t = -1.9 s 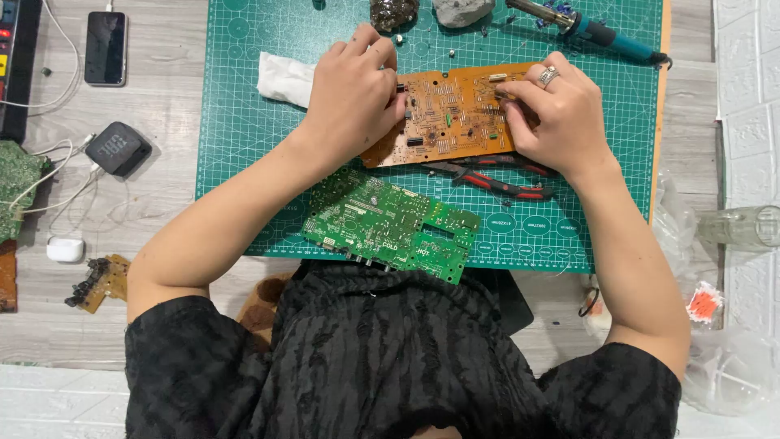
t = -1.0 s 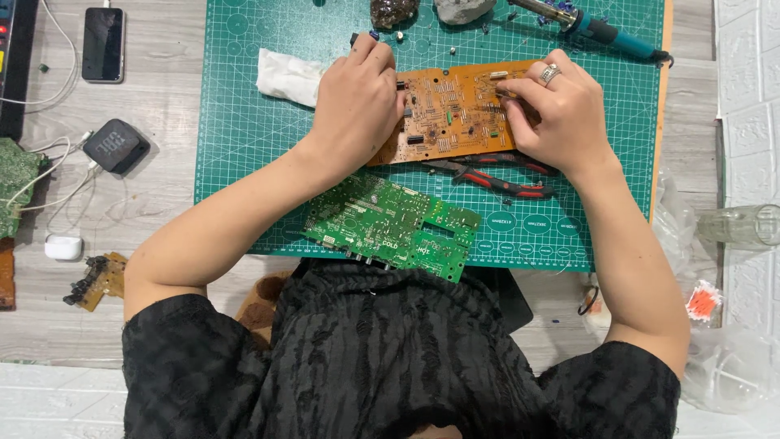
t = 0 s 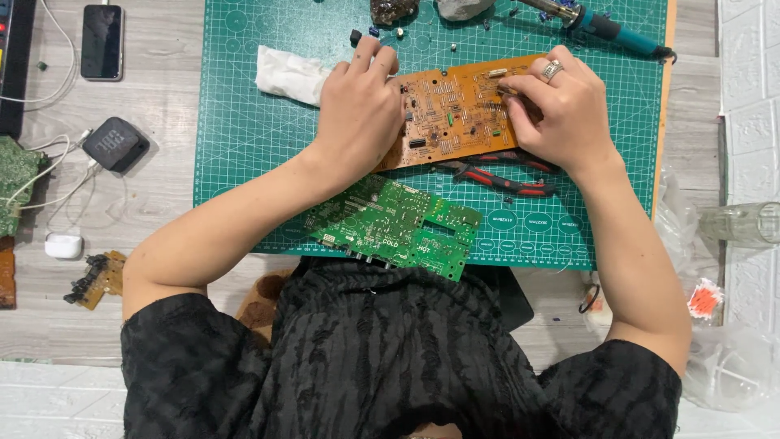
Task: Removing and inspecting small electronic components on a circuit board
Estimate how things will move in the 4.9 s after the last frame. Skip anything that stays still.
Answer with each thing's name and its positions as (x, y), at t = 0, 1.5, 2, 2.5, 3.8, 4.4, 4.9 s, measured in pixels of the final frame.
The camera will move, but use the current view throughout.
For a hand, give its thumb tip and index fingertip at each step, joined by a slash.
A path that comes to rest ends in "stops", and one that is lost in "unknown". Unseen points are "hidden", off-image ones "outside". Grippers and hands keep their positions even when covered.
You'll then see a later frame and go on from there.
left hand: (391, 87)/(380, 109) (412, 102)/(384, 103) (398, 96)/(383, 99) (404, 91)/(392, 87) (411, 96)/(401, 83) (395, 80)/(399, 80) (381, 56)/(389, 58)

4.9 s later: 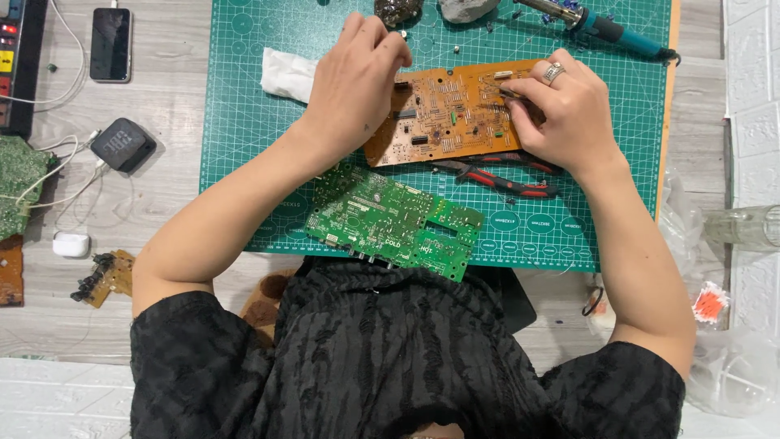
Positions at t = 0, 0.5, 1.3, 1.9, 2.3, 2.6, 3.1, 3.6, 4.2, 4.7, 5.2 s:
metal tweezers: (519, 100) (520, 100) (519, 98) (519, 99) (520, 99) (513, 108) (490, 124) (490, 131) (489, 140) (488, 141) (489, 148)
left hand: (384, 58)/(392, 61) (398, 72)/(402, 70) (414, 83)/(408, 83) (419, 86)/(408, 81) (418, 73)/(405, 71) (430, 91)/(422, 99) (451, 127)/(454, 121) (455, 127)/(450, 126) (455, 135)/(451, 136) (462, 137)/(446, 144) (464, 135)/(448, 144)
right hand: (512, 95)/(507, 85) (512, 96)/(508, 85) (511, 96)/(505, 85) (510, 95)/(507, 87) (513, 95)/(508, 86) (506, 98)/(502, 94) (489, 118)/(485, 110) (481, 133)/(488, 120) (480, 142)/(484, 131) (479, 143)/(488, 137) (480, 143)/(488, 141)

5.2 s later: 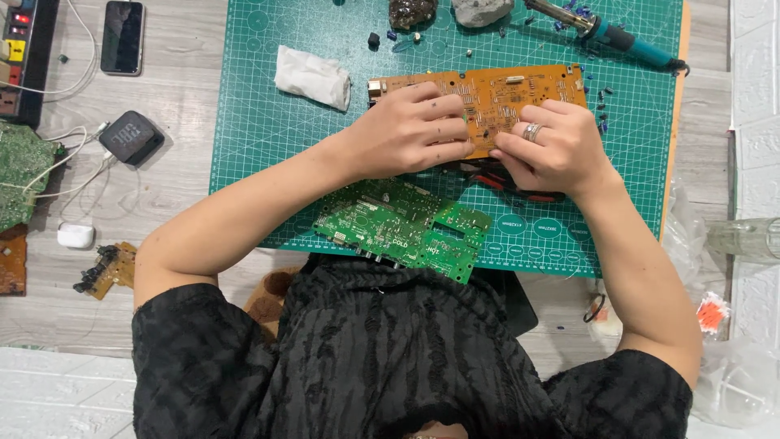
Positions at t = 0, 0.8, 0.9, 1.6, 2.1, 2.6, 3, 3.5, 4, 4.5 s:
left hand: (477, 137)/(461, 146) (476, 137)/(457, 149) (477, 136)/(457, 146) (473, 139)/(457, 138) (477, 145)/(462, 136) (476, 150)/(465, 135) (477, 148)/(466, 136) (479, 133)/(467, 135) stops

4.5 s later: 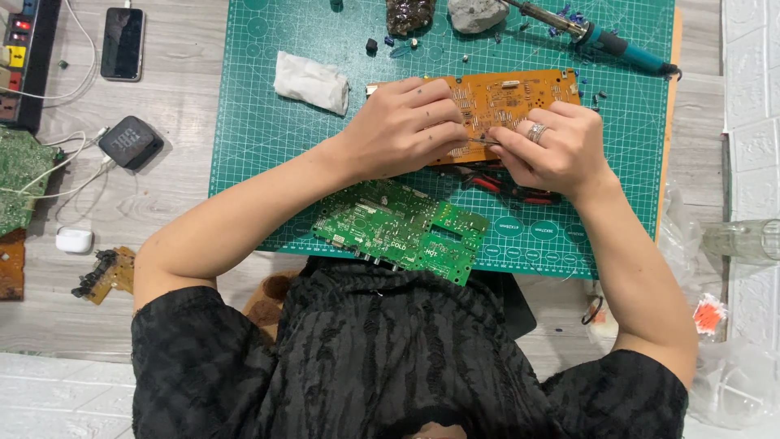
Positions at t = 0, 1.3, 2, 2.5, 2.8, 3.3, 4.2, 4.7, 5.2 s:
left hand: (472, 138)/(461, 133) (472, 142)/(480, 128) (470, 139)/(455, 145) (475, 144)/(457, 154) (471, 147)/(457, 157) (465, 137)/(450, 143) (473, 144)/(452, 154) stops
right hand: (488, 143)/(495, 136) (492, 141)/(498, 141) (484, 151)/(492, 147) (478, 152)/(485, 152) (477, 155)/(484, 155) (485, 149)/(493, 150) (475, 154)/(483, 155) stops

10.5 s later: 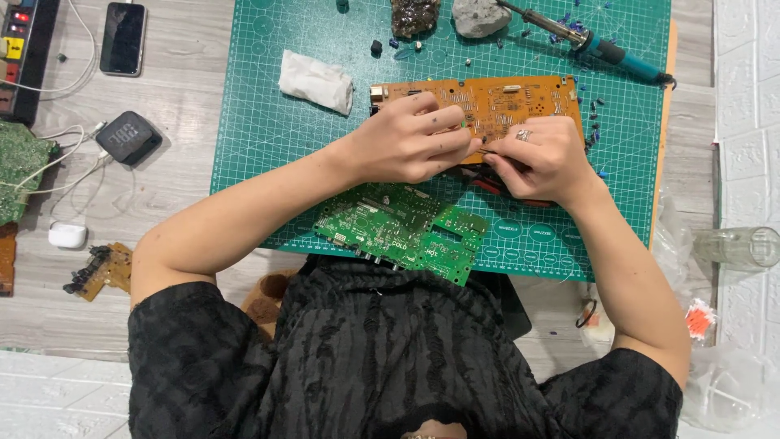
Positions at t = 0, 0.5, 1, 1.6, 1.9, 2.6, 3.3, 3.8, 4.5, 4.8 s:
metal tweezers: (498, 155) (503, 153) (501, 153) (500, 153) (502, 151) (538, 93) (550, 86) (556, 82) (550, 85) (543, 95)
left hand: (479, 144)/(462, 148) (472, 135)/(455, 143) (473, 137)/(453, 149) (471, 136)/(453, 146) (476, 133)/(462, 142) (460, 114)/(467, 101) (420, 89)/(422, 87) (408, 87)/(409, 94) (398, 77)/(404, 82) (445, 99)/(434, 95)
right hand: (486, 152)/(491, 155) (486, 150)/(494, 154) (486, 154)/(492, 154) (487, 148)/(491, 156) (487, 148)/(495, 154) (531, 93)/(538, 101) (545, 85)/(546, 90) (551, 82)/(557, 97) (546, 83)/(548, 93) (538, 89)/(536, 85)

